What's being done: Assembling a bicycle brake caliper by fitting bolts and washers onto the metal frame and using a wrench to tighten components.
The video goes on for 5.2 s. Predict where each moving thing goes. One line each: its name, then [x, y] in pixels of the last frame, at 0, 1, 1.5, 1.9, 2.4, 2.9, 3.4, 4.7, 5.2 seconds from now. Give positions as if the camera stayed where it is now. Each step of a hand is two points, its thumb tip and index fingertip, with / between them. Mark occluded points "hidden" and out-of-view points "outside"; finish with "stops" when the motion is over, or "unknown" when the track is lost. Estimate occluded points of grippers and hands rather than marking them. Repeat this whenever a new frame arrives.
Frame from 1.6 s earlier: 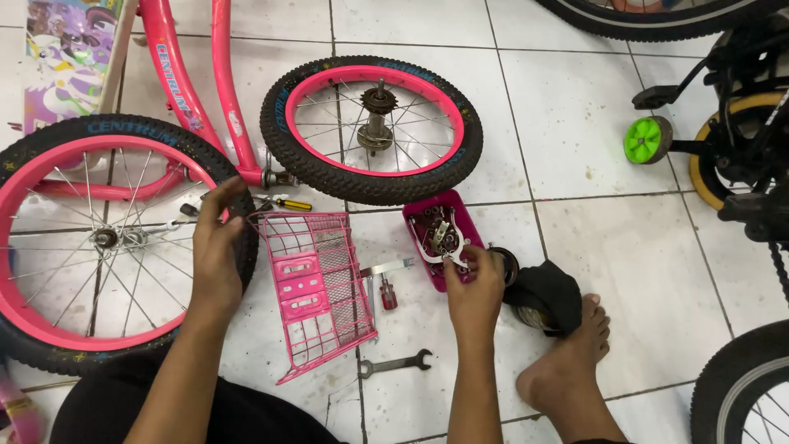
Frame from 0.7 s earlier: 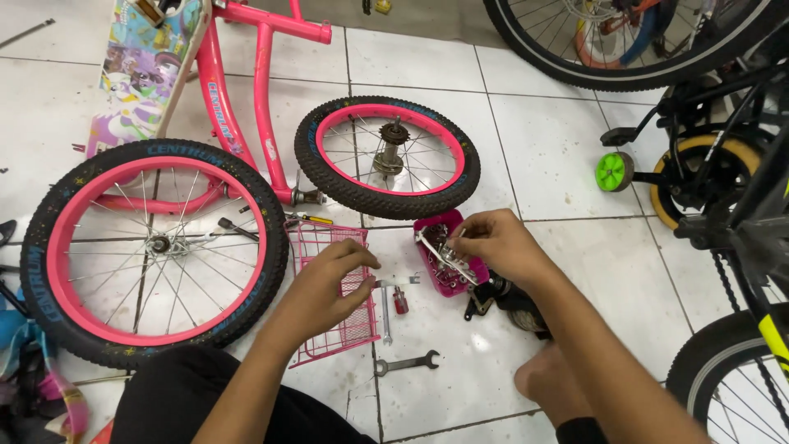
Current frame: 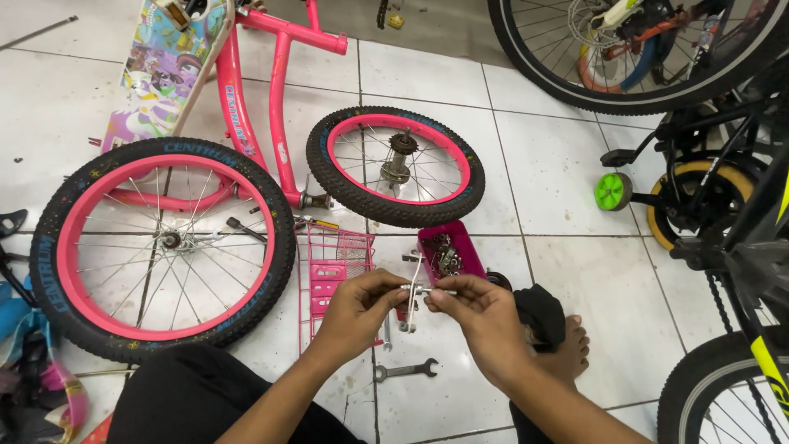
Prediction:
left hand: [408, 292]/[415, 288] [394, 295]/[405, 287] [392, 293]/[402, 285] [394, 295]/[404, 286] [407, 299]/[411, 294] [407, 300]/[409, 301] [411, 313]/[419, 292] [402, 311]/[414, 286] [423, 317]/[436, 293]
right hand: [434, 295]/[437, 286] [425, 296]/[425, 295] [419, 306]/[425, 292] [423, 299]/[419, 295] [418, 305]/[425, 298] [420, 304]/[421, 298] [424, 297]/[420, 300] [421, 298]/[419, 298] [440, 306]/[441, 288]

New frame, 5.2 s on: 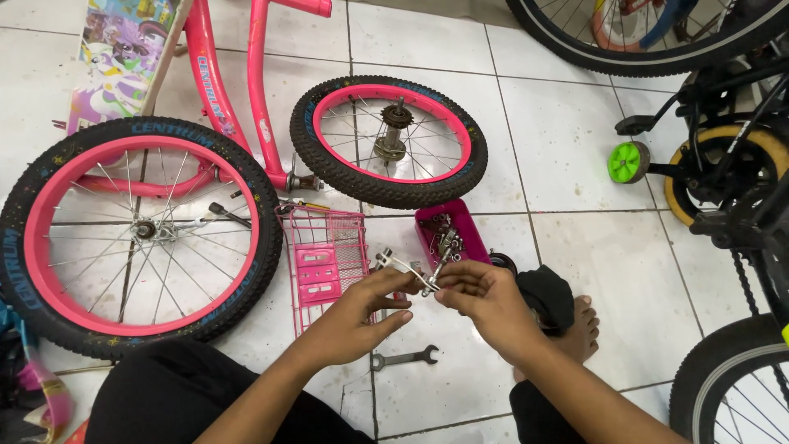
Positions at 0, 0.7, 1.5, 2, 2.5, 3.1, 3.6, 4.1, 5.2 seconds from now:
white brake caliper: [417, 274] [412, 274] [378, 251] [379, 253] [379, 253] [382, 261] [387, 276] [386, 278] [388, 268]
silver combination wrench: [383, 325] [383, 325] [383, 325] hidden hidden [428, 283] [423, 294] [411, 292] [399, 291]
left hand: [414, 311]/[430, 284] [406, 278]/[418, 274] [372, 257]/[376, 267] [371, 264]/[385, 262] [372, 263]/[386, 259] [377, 269]/[380, 250] [378, 267]/[380, 268] [377, 268]/[382, 276] [380, 281]/[374, 274]
right hand: [435, 297]/[436, 277] [431, 256]/[424, 245] [380, 317]/[393, 302] [400, 317]/[377, 308] [411, 314]/[403, 299] [433, 287]/[429, 306] [420, 292]/[426, 313] [407, 289]/[421, 322] [421, 300]/[400, 277]

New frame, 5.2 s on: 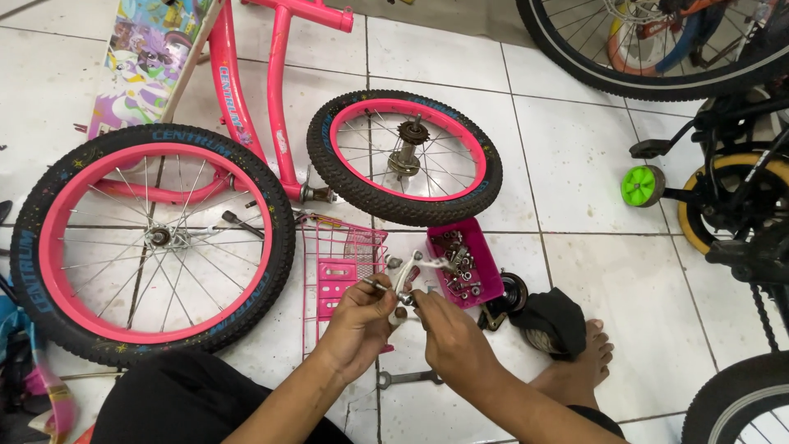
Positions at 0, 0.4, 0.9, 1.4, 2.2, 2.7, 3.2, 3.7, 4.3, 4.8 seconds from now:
silver combination wrench: [414, 305] [411, 302] [437, 296] [444, 298] [439, 296] [435, 314] [430, 334] [402, 338] [416, 344] [437, 346]
left hand: [396, 294]/[389, 286] [397, 294]/[387, 283] [399, 296]/[388, 281] [413, 305]/[405, 288] [413, 300]/[408, 287] [405, 293]/[400, 276] [405, 292]/[399, 275] [405, 293]/[400, 276] [410, 298]/[397, 284] [416, 297]/[404, 282]
right hand: [436, 315]/[416, 291] [411, 315]/[409, 329] [416, 296]/[413, 302] [418, 301]/[425, 319] [418, 293]/[422, 317] [423, 306]/[417, 282] [425, 295]/[419, 276] [412, 306]/[398, 283] [411, 304]/[398, 288] [419, 300]/[416, 293]

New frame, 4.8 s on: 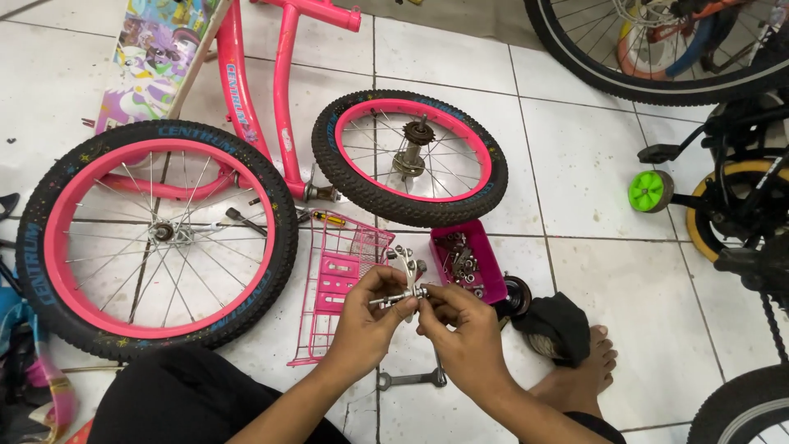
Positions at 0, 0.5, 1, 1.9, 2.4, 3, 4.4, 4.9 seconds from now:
white brake caliper: [408, 286] [396, 278] [390, 277] [385, 274] [389, 274] [403, 298] [417, 291] [419, 291]
silver combination wrench: [436, 352] [444, 301] [421, 336] [420, 347] stops
dark double open-end wrench: [412, 379] [412, 379] [412, 379] [426, 359] [459, 302] [423, 306] [442, 305] [448, 310]
left hand: [417, 300]/[406, 285] [400, 285]/[394, 270] [389, 280]/[385, 265] [385, 275]/[384, 262] [384, 276]/[384, 259] [398, 298]/[394, 289] [413, 308]/[406, 300] [414, 312]/[406, 303]
right hand: [420, 303]/[417, 296] [442, 311]/[439, 308] [432, 342]/[423, 323] [428, 371]/[428, 365] [457, 298]/[464, 328] [424, 312]/[419, 303] [416, 304]/[431, 327] [420, 298]/[430, 328]

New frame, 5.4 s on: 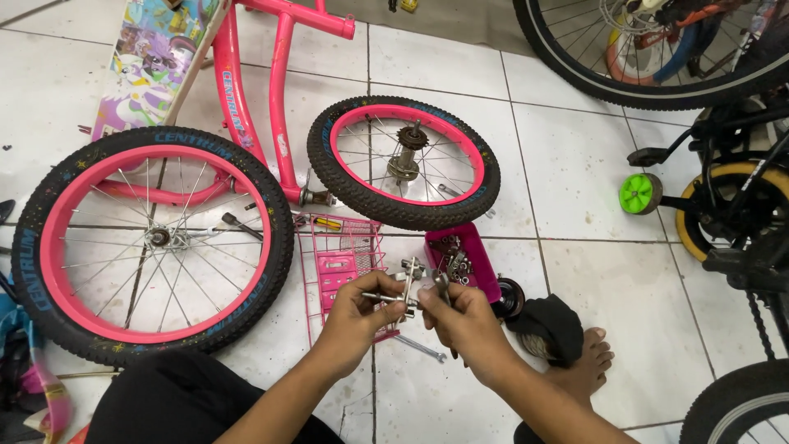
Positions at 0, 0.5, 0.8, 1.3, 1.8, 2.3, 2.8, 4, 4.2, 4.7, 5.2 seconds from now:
white brake caliper: [408, 294] [393, 282] [393, 281] [393, 279] [392, 278] [393, 279] [397, 285] stops
dark double open-end wrench: [448, 311] [451, 325] [433, 341] [420, 345] [420, 345] [420, 345] [420, 345] [420, 345] [420, 345] [420, 345] hidden
small gray wrench: [459, 197] [459, 197] [459, 197] [459, 197] [455, 194] [552, 237] [424, 332] [404, 313] [395, 309] stops
left hand: [407, 305]/[402, 293] [391, 286]/[384, 279] [392, 285]/[384, 278] [394, 284]/[388, 276] [392, 283]/[386, 274] [393, 282]/[389, 271] [397, 288]/[396, 276] [391, 297]/[391, 287] [390, 297]/[389, 289] [397, 301]/[394, 282] [397, 300]/[396, 284]
right hand: [421, 290]/[430, 317] [440, 332]/[447, 333] [441, 351]/[432, 341] [500, 220]/[500, 206] [495, 229]/[492, 219] [568, 229]/[563, 221] [461, 299]/[449, 299] [409, 313]/[404, 306] [409, 315]/[402, 294] [403, 318]/[397, 312] [402, 316]/[399, 332]

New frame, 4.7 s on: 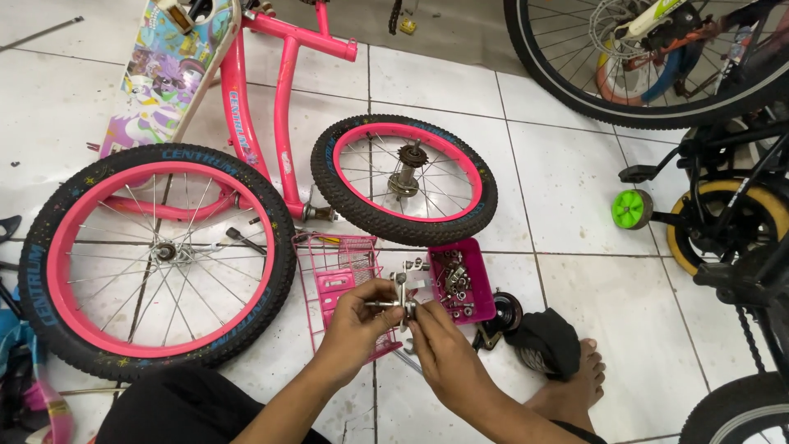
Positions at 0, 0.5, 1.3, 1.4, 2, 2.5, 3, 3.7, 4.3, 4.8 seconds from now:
small gray wrench: [412, 313] [411, 315] [413, 314] [415, 316] [413, 314] [414, 322] [416, 321] [442, 355] [425, 333] [409, 321]
left hand: [404, 310]/[401, 292] [403, 310]/[402, 294] [410, 313]/[407, 294] [413, 316]/[413, 292] [411, 314]/[409, 296] [400, 301]/[391, 313] [397, 303]/[387, 311] [404, 305]/[396, 316] [397, 300]/[388, 313] [398, 292]/[388, 312]
right hand: [410, 326]/[404, 321] [409, 325]/[406, 340] [412, 326]/[397, 325] [412, 328]/[398, 330] [412, 326]/[402, 335] [412, 329]/[413, 335] [408, 331]/[416, 340] [418, 350]/[416, 357] [409, 338]/[420, 348] [405, 325]/[411, 351]

